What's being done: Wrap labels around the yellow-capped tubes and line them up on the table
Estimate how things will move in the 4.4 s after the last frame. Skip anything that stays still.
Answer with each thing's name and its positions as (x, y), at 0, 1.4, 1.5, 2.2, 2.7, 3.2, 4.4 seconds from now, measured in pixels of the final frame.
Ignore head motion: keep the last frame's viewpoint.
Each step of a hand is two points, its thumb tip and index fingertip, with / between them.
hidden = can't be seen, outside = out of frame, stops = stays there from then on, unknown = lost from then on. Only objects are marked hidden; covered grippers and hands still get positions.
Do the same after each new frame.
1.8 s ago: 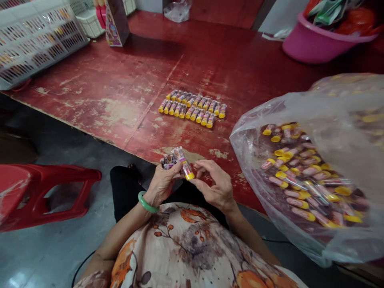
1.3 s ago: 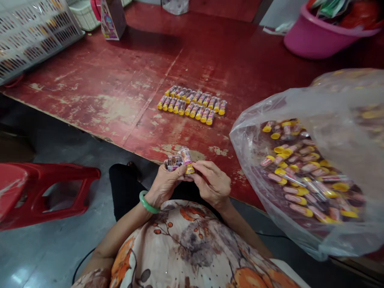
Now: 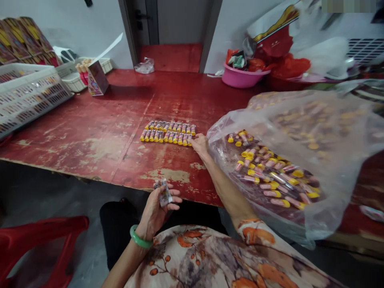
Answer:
stack of printed label sleeves: (163, 192) (166, 186) (166, 186) (178, 179) (165, 178) (167, 178) (168, 182)
yellow-capped tube: hidden (258, 143) (259, 147) (192, 198) (196, 181) (192, 180) (180, 180)
left hand: (167, 186)/(172, 186) (174, 185)/(173, 181) (174, 184)/(173, 180) (188, 177)/(185, 179) (174, 174)/(170, 176) (174, 172)/(171, 175) (180, 182)/(181, 181)
right hand: (190, 139)/(193, 137) (255, 147)/(253, 146) (255, 147)/(253, 148) (188, 185)/(187, 186) (196, 183)/(193, 182) (193, 186)/(190, 179) (187, 189)/(184, 181)

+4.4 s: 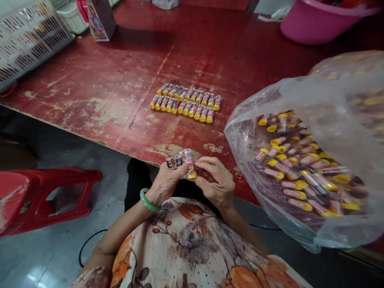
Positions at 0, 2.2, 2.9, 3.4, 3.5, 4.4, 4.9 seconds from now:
stack of printed label sleeves: (175, 162) (123, 111) (179, 149) (198, 162) (198, 164) (187, 163) (181, 162)
yellow-capped tube: (190, 164) (143, 109) stops
yellow-capped tube: hidden hidden (238, 168) (217, 187) (218, 189) (232, 185) (219, 185)
left hand: (190, 166)/(189, 163) (132, 110)/(134, 116) (193, 153)/(188, 146) (216, 168)/(207, 159) (216, 167)/(207, 160) (203, 158)/(195, 159) (190, 153)/(187, 156)
right hand: (196, 174)/(195, 165) (271, 150)/(263, 147) (239, 152)/(236, 153) (211, 173)/(210, 174) (211, 173)/(211, 175) (234, 189)/(235, 181) (222, 190)/(223, 184)

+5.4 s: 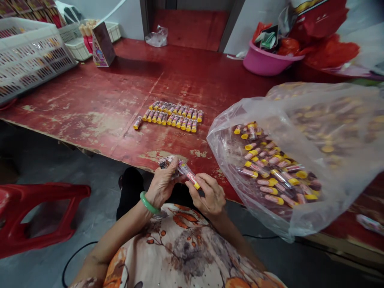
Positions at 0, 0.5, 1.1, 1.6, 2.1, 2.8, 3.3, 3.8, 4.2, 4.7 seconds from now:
stack of printed label sleeves: (169, 164) (172, 165) (167, 162) (137, 125) (140, 134) (178, 159) (189, 163) (178, 163) (171, 162) (170, 164)
yellow-capped tube: (190, 175) (186, 170) (178, 164) (142, 125) (151, 127) stops
yellow-capped tube: hidden hidden hidden hidden hidden (255, 158) (203, 184) (203, 177) (200, 178) (191, 179)
left hand: (179, 158)/(178, 163) (185, 168)/(185, 166) (182, 162)/(181, 165) (148, 131)/(145, 134) (149, 129)/(152, 132) (190, 165)/(187, 160) (201, 166)/(198, 164) (187, 161)/(183, 159) (180, 157)/(177, 159) (180, 159)/(177, 162)
right hand: (189, 183)/(190, 180) (196, 180)/(193, 172) (193, 179)/(191, 175) (197, 179)/(193, 180) (215, 166)/(210, 166) (249, 159)/(249, 151) (197, 172)/(195, 171) (205, 171)/(201, 169) (201, 182)/(204, 177) (190, 184)/(194, 179)

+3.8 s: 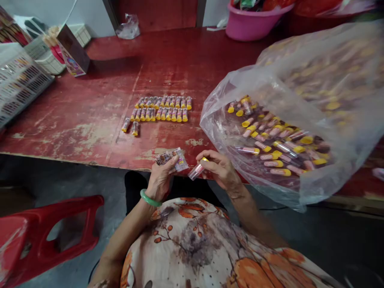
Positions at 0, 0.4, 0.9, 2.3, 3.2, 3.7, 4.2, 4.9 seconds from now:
stack of printed label sleeves: (172, 159) (165, 160) (163, 162) (162, 162) (165, 159) (166, 158) (164, 160) (154, 160)
yellow-capped tube: (199, 168) (195, 171) (188, 172) (175, 159) (146, 137) (132, 127) stops
yellow-capped tube: (249, 150) (249, 150) (249, 150) (249, 150) (249, 150) (252, 142) (185, 159) (181, 172)
left hand: (180, 156)/(177, 154) (172, 153)/(171, 155) (172, 155)/(171, 159) (172, 157)/(174, 157) unknown
right hand: (199, 162)/(196, 160) (197, 175)/(199, 169) (188, 179)/(189, 173) (187, 171)/(182, 169) (215, 155)/(209, 156) (246, 143)/(245, 143) (178, 165)/(183, 158) (183, 175)/(176, 168)

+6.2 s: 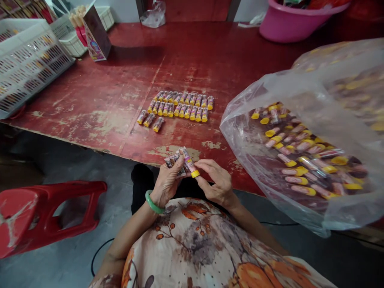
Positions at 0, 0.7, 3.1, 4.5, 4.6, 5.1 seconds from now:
stack of printed label sleeves: (174, 160) (175, 162) hidden (188, 153) (190, 152) (192, 153)
yellow-capped tube: (190, 163) (188, 161) hidden (153, 120) stops
yellow-capped tube: (303, 190) (303, 190) (301, 174) (215, 157) (215, 159) (218, 159)
right hand: (200, 174)/(195, 166) (198, 171)/(192, 166) (312, 188)/(300, 180) (205, 160)/(211, 153) (204, 160)/(211, 155) (207, 160)/(214, 156)

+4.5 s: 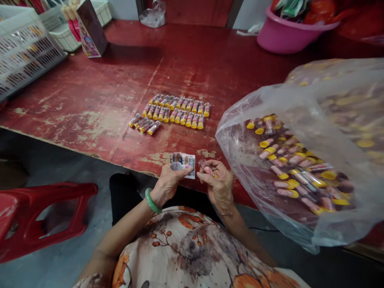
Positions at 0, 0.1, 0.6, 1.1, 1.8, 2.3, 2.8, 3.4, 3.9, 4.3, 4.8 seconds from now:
stack of printed label sleeves: (182, 164) (184, 164) (186, 164) (187, 167) (180, 168) (176, 167) (173, 167) (170, 167) (170, 168) (173, 171) (178, 170)
yellow-capped tube: (209, 170) (209, 171) (215, 172) (216, 176) (208, 177) (206, 193) (200, 191) (198, 188) (198, 188) (204, 189) (225, 204)
left hand: (196, 168)/(192, 163) (197, 168)/(194, 164) (200, 170)/(196, 164) (201, 172)/(197, 166) (194, 171)/(190, 166) (190, 167)/(185, 166) (188, 168)/(183, 167) (185, 168)/(180, 169) (183, 167)/(180, 167) (183, 168)/(181, 168) (189, 172)/(186, 168)
right hand: (199, 172)/(206, 165) (198, 173)/(206, 166) (201, 172)/(208, 168) (202, 174)/(209, 169) (197, 174)/(204, 169) (202, 192)/(202, 184) (196, 189)/(195, 189) (196, 184)/(196, 181) (197, 185)/(198, 181) (197, 186)/(196, 181) (201, 191)/(196, 189)

